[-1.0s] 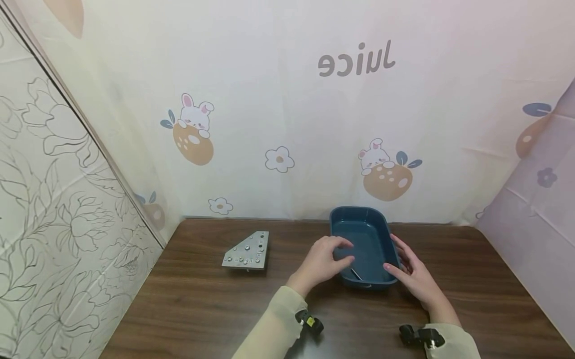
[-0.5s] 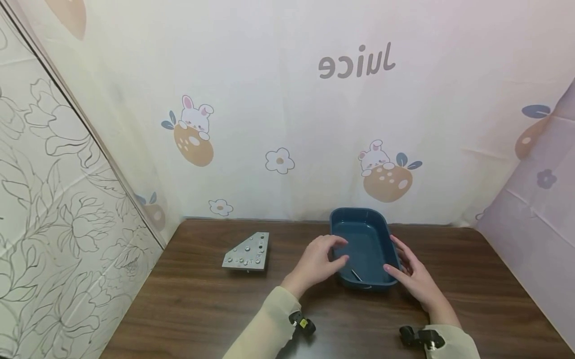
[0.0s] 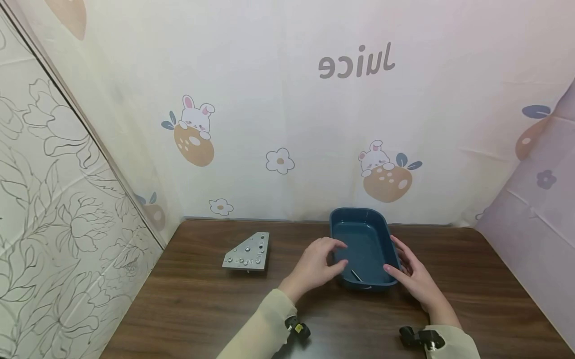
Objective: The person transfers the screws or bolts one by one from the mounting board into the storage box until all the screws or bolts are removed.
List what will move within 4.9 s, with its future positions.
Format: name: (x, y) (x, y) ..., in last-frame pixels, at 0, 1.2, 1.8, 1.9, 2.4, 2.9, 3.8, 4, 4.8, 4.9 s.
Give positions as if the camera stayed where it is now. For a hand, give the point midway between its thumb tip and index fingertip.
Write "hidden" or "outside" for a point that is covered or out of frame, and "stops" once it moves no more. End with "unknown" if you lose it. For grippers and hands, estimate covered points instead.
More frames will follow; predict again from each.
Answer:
left hand: (357, 257) (302, 254) (261, 243) (259, 244) (254, 245) stops

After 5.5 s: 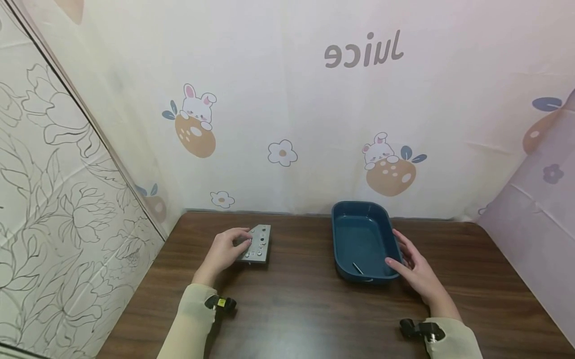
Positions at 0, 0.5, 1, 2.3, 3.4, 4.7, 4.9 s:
silver bolt: (250, 239) (250, 239) (250, 239) (249, 238) (250, 238) (256, 237) (261, 236)
left hand: (259, 241) (259, 241) (259, 241) (257, 238) (257, 236) (263, 234) (267, 232)

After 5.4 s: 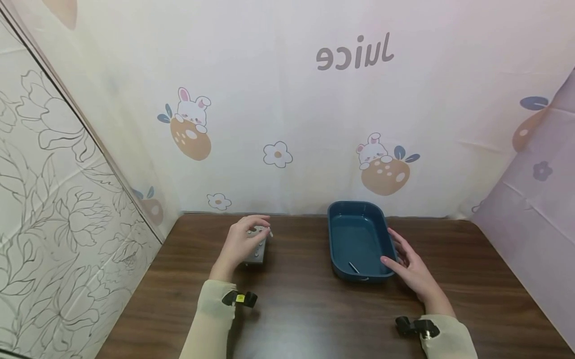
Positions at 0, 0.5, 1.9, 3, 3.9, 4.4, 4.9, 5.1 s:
silver bolt: (270, 232) (287, 228) (329, 234) (347, 247) (349, 250) stops
left hand: (278, 230) (294, 226) (338, 230) (357, 243) (360, 248) stops

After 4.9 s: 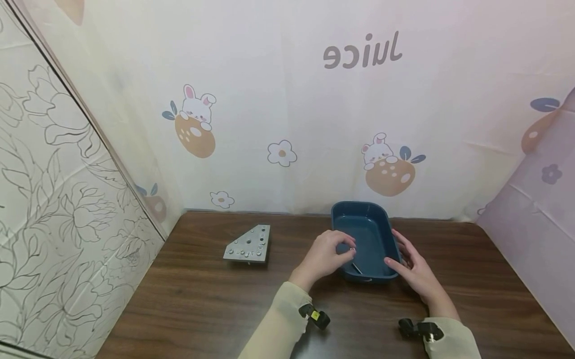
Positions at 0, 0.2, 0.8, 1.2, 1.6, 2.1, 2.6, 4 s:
silver bolt: (353, 252) (352, 253) hidden hidden hidden hidden hidden (341, 258)
left hand: (365, 251) (365, 252) (364, 251) (365, 251) (366, 252) (367, 252) (366, 251) (352, 244)

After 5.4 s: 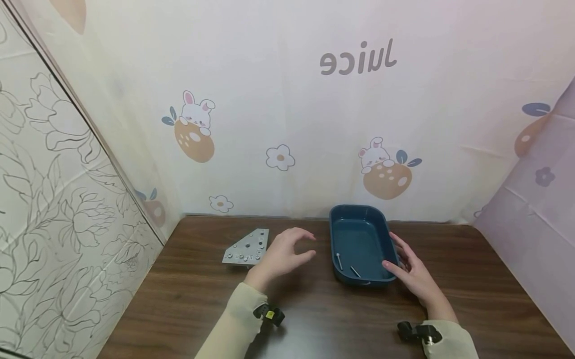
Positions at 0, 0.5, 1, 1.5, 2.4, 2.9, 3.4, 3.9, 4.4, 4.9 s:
left hand: (324, 247) (310, 250) (293, 249) (279, 248) (267, 247) (266, 254) (265, 256) stops

